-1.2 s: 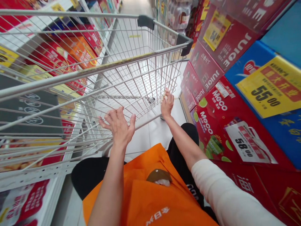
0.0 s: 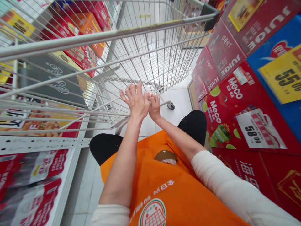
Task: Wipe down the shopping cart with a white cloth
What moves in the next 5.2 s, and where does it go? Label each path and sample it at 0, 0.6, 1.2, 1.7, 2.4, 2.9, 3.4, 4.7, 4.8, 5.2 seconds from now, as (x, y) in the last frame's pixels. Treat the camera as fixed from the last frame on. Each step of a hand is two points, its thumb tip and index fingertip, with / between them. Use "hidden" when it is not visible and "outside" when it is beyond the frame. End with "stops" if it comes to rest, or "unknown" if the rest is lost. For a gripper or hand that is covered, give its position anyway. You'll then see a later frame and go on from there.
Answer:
metal shopping cart: (120, 60) (106, 60) (104, 59) (101, 58) (98, 57) (94, 54) (91, 50) (38, 25) (39, 30) outside
small white patterned cloth: (150, 98) (168, 87) (137, 104) (128, 108) (113, 104) (80, 80) (4, 58) hidden hidden hidden
left hand: (145, 94)/(141, 85) (98, 111)/(70, 107) (79, 108)/(28, 115) (81, 104)/(44, 107) (71, 107)/(58, 105) (69, 106)/(83, 95) (73, 101)/(81, 90) outside/(6, 107) outside/(16, 108) outside
right hand: (150, 100)/(147, 99) (171, 90)/(168, 86) (139, 106)/(135, 104) (129, 115)/(127, 107) (111, 109)/(112, 100) (91, 94)/(81, 75) (50, 93)/(5, 57) unknown

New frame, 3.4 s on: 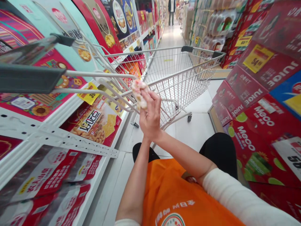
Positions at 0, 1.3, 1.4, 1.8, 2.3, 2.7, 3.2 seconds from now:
metal shopping cart: (160, 87) (160, 82) (158, 83) (160, 80) (150, 83) (137, 74) (132, 74)
small white patterned cloth: (139, 93) (109, 96) (115, 97) (121, 74) (78, 77) (80, 66) (84, 67)
left hand: (145, 114)/(145, 108) (129, 111)/(128, 113) (132, 112)/(131, 114) (124, 115)/(123, 116) (106, 99)/(82, 88) (102, 94)/(96, 82) (99, 96)/(92, 81)
right hand: (144, 108)/(141, 93) (129, 106)/(112, 92) (126, 112)/(110, 103) (140, 78)/(117, 74) (92, 73)/(76, 89) (95, 69)/(83, 81) (93, 65)/(81, 72)

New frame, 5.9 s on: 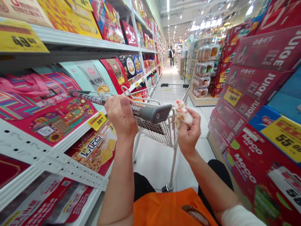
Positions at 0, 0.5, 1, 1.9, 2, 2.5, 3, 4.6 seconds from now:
metal shopping cart: (160, 116) (159, 116) (166, 109) (168, 109) (166, 109) (167, 108) (170, 108) (171, 112)
small white patterned cloth: (182, 115) (190, 97) (161, 89) (201, 82) (214, 79) (158, 90) (170, 89) (155, 94)
left hand: (121, 100)/(134, 108) (120, 92)/(128, 99) (135, 88)/(137, 98) (121, 95)/(119, 100) (113, 97)/(110, 105) (128, 95)/(123, 105) (143, 94)/(137, 104) (99, 117)/(132, 102)
right hand: (184, 122)/(186, 108) (186, 115)/(182, 100) (151, 102)/(145, 90) (206, 74)/(205, 83) (222, 73)/(216, 79) (160, 89)/(161, 91) (165, 97)/(165, 86) (157, 106)/(152, 96)

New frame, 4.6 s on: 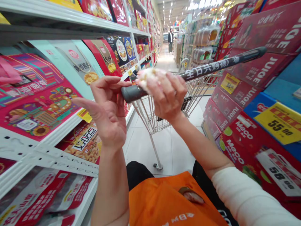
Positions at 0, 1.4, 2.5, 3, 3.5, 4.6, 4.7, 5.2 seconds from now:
metal shopping cart: (169, 97) (165, 100) (162, 99) (156, 99) (148, 102) (153, 103) (153, 103) (157, 100)
small white patterned cloth: (150, 78) hidden hidden (220, 73) (198, 86) (209, 84) (214, 90) (208, 102)
left hand: (73, 100)/(122, 84) (153, 87)/(152, 91) (164, 96)/(160, 102) (168, 99)/(162, 106) (173, 102)/(166, 109) (171, 103)/(164, 111) (172, 103)/(164, 111) (182, 104)/(180, 100)

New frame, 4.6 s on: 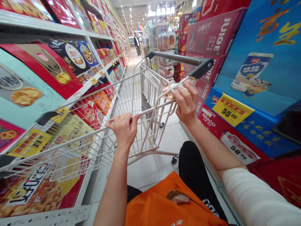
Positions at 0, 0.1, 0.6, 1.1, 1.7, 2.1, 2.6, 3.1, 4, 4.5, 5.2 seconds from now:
metal shopping cart: (115, 119) (116, 119) (119, 116) (123, 114) (123, 114) (125, 114) (121, 117) (120, 121) (119, 126) stops
small white patterned cloth: (169, 90) (175, 96) (173, 107) (168, 103) (172, 96) (170, 98) (169, 98) (164, 108) (140, 122) (130, 125) (128, 133)
left hand: (138, 115)/(132, 125) (138, 115)/(132, 125) (148, 115)/(146, 110) (154, 111)/(154, 110) (165, 111)/(162, 108) (171, 109)/(166, 104) (155, 119)/(153, 106) (125, 128)/(123, 133) (127, 131)/(128, 126) (108, 144)/(112, 147) (99, 163)/(100, 160)
right hand: (176, 102)/(168, 95) (175, 109)/(167, 102) (178, 115)/(169, 107) (164, 116)/(158, 107) (173, 108)/(167, 98) (175, 104)/(169, 95) (175, 108)/(168, 96) (167, 112)/(158, 100) (145, 124)/(137, 117) (138, 131)/(126, 124) (136, 135)/(124, 132)

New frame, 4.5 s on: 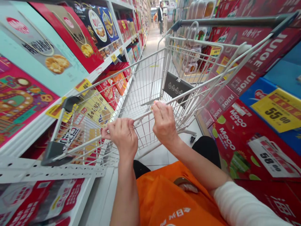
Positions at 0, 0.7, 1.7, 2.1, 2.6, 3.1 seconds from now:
metal shopping cart: (140, 104) (140, 105) (139, 106) (133, 109) (129, 111) (129, 113)
small white patterned cloth: (154, 105) (151, 113) (141, 126) (162, 111) (145, 128) (116, 157)
left hand: (131, 121)/(133, 124) (122, 137)/(122, 135) (112, 155)/(114, 154) (106, 182)/(118, 153) (83, 212)/(100, 160) (88, 206)/(106, 155)
right hand: (161, 113)/(150, 103) (159, 117)/(147, 111) (144, 135)/(132, 127) (165, 115)/(155, 111) (150, 136)/(137, 131) (116, 173)/(106, 166)

